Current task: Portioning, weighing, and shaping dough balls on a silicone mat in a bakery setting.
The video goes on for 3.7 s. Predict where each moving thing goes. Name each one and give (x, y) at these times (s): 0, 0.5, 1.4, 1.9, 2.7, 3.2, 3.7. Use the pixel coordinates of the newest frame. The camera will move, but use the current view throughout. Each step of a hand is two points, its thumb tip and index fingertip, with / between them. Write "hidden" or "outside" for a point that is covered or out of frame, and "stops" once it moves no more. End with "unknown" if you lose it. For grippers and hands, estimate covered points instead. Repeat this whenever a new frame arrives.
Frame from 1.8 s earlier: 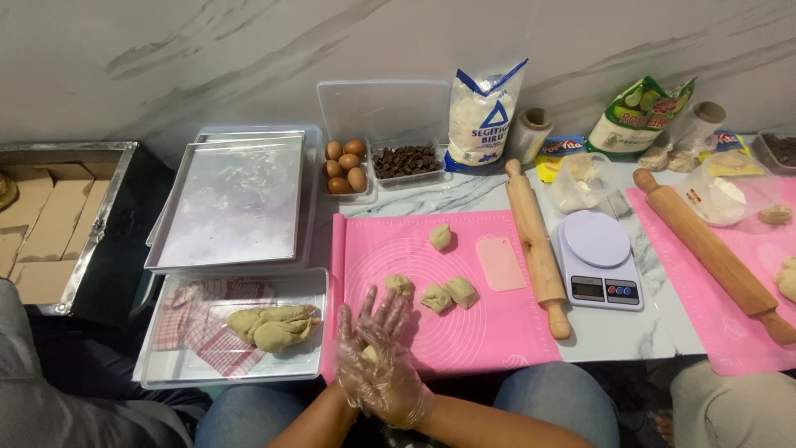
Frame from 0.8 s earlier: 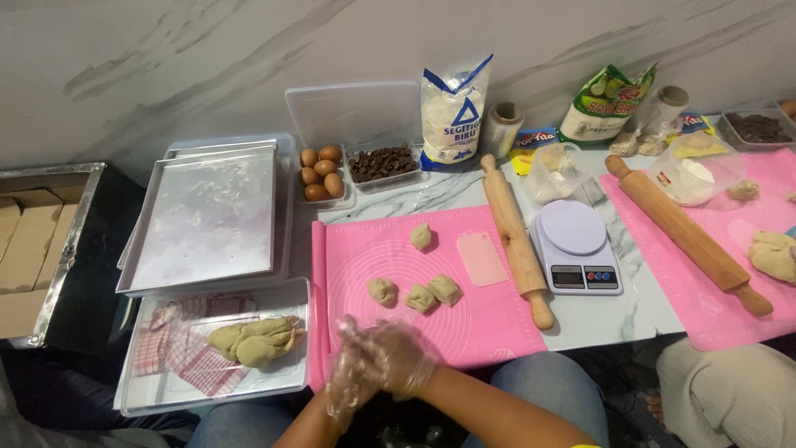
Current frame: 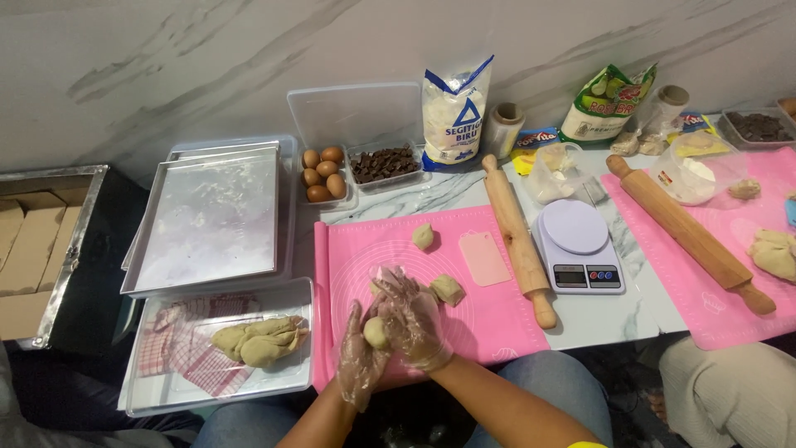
smooth round dough ball: (376, 332) (353, 342) (374, 339) (367, 347) (356, 361) (378, 343) (370, 344)
left hand: (354, 299)/(394, 293) (309, 301)/(343, 273) (348, 321)/(371, 288) (332, 301)/(372, 278) (329, 303)/(355, 278) (354, 333)/(385, 309) (325, 303)/(368, 282)
right hand: (391, 298)/(382, 282) (388, 349)/(361, 325) (360, 339)/(352, 314) (434, 347)/(378, 343) (416, 351)/(394, 325) (367, 322)/(369, 278) (346, 363)/(344, 350)

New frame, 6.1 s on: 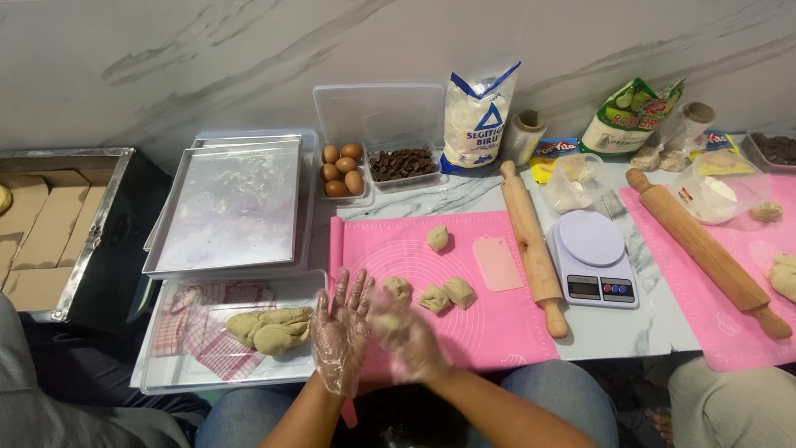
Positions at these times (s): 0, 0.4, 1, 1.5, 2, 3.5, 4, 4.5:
smooth round dough ball: (387, 324) (508, 259) (543, 254) (432, 280) (439, 274) (442, 265) (387, 253) (380, 251)
left hand: (322, 290)/(348, 268) (357, 301)/(386, 286) (374, 305)/(390, 300) (426, 349)/(418, 319) (457, 357)/(459, 353) (418, 341)/(401, 358) (412, 357)/(403, 353) (413, 354)/(404, 350)
right hand: (384, 316)/(371, 308) (525, 237)/(511, 240) (564, 230)/(548, 240) (420, 302)/(434, 277) (475, 265)/(448, 238) (432, 279)/(432, 253) (383, 243)/(383, 237) (425, 286)/(424, 265)

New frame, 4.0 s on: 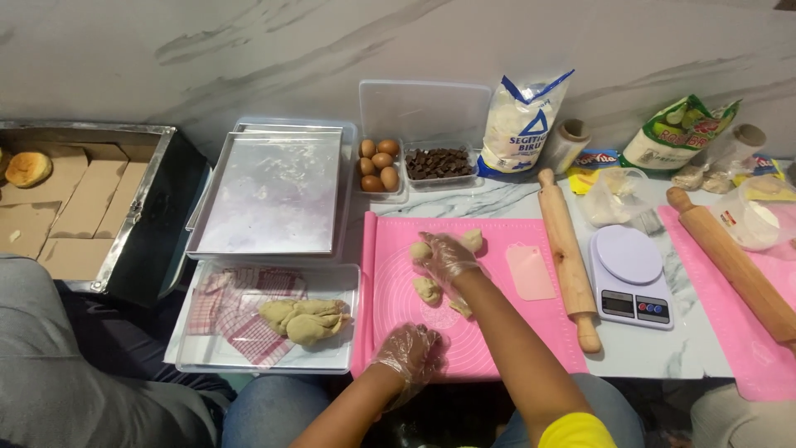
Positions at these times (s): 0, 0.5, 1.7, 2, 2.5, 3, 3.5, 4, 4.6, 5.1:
lumpy dough portion: (427, 290) (427, 290) (533, 271) (517, 294) (489, 280) (533, 273) (538, 285) (545, 238) (581, 269) (578, 263)
left hand: (441, 358)/(432, 353) (442, 355)/(434, 350) (443, 351)/(435, 349) (445, 351)/(433, 349) (446, 348)/(436, 347) (450, 344)/(442, 347) (449, 347)/(442, 341) (451, 346)/(438, 343) (450, 346)/(443, 342) (452, 345)/(444, 345)
right hand: (423, 241)/(421, 236) (460, 288)/(461, 267) (556, 239)/(534, 261) (546, 250)/(526, 273) (503, 258)/(485, 261) (552, 246)/(543, 242) (576, 246)/(561, 280) (570, 237)/(557, 229) (624, 238)/(603, 254) (609, 238)/(590, 250)

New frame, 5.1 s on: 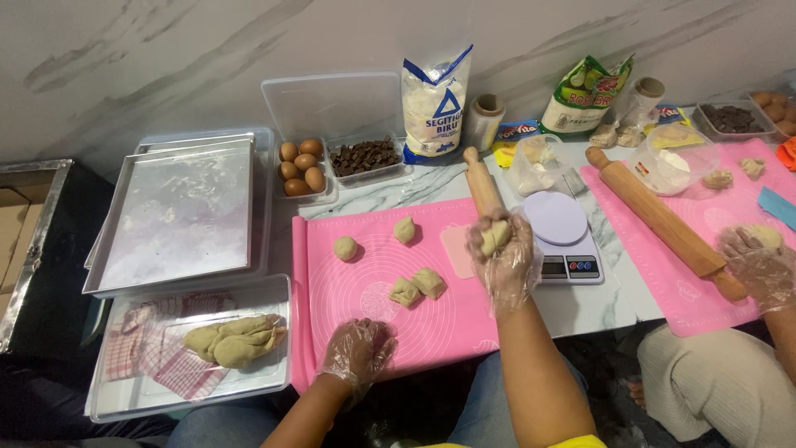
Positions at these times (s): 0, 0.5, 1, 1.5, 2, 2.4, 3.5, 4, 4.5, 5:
lumpy dough portion: (494, 236) (504, 232) (504, 237) (474, 223) (491, 237) (478, 236) (484, 234) (495, 225) (500, 244) (476, 224)
right hand: (514, 207)/(496, 222) (527, 206)/(508, 212) (536, 208)/(518, 220) (491, 209)/(490, 194) (512, 207)/(499, 218) (499, 209)/(478, 213) (506, 211)/(492, 216) (517, 205)/(494, 206) (531, 209)/(508, 232) (492, 213)/(485, 198)

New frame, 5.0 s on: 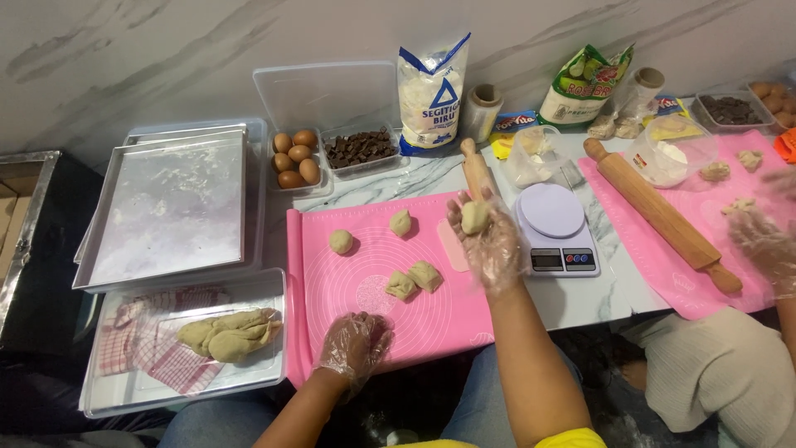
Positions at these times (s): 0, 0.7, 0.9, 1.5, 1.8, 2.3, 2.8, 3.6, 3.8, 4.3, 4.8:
lumpy dough portion: (474, 217) (500, 235) (498, 228) (532, 227) (597, 207) (557, 206) (551, 209) (551, 209) (545, 208) (465, 208) (337, 309)
left hand: (387, 331)/(384, 328) (388, 332)/(382, 331) (386, 332)/(384, 326) (388, 333)/(383, 329) (387, 333)/(380, 331) (388, 332)/(386, 329) (386, 331)/(386, 330) (388, 331)/(386, 328) (387, 333)/(385, 331) (395, 330)/(388, 327) (346, 299)/(358, 300)
right hand: (490, 205)/(483, 189) (534, 199)/(510, 225) (527, 199)/(499, 207) (570, 190)/(545, 203) (601, 199)/(620, 177) (585, 191)/(588, 184) outside (568, 194)/(588, 185) (532, 214)/(543, 195) (485, 198)/(475, 195) (354, 315)/(345, 296)

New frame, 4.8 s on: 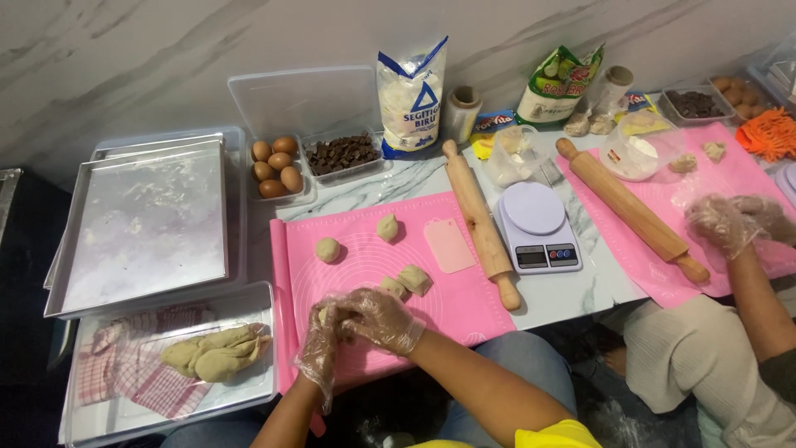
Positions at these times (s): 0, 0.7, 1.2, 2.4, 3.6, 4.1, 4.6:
lumpy dough portion: (328, 316) (336, 320) (336, 322) (342, 325) stops
left hand: (337, 305)/(349, 305) (350, 317)/(345, 307) (345, 316)/(344, 313) (354, 317)/(347, 316) stops
right hand: (346, 321)/(336, 301) (348, 317)/(341, 305) (358, 316)/(351, 306) (421, 249)/(420, 248) (387, 268)/(389, 272) (383, 291)/(382, 291) (389, 289)/(377, 285)

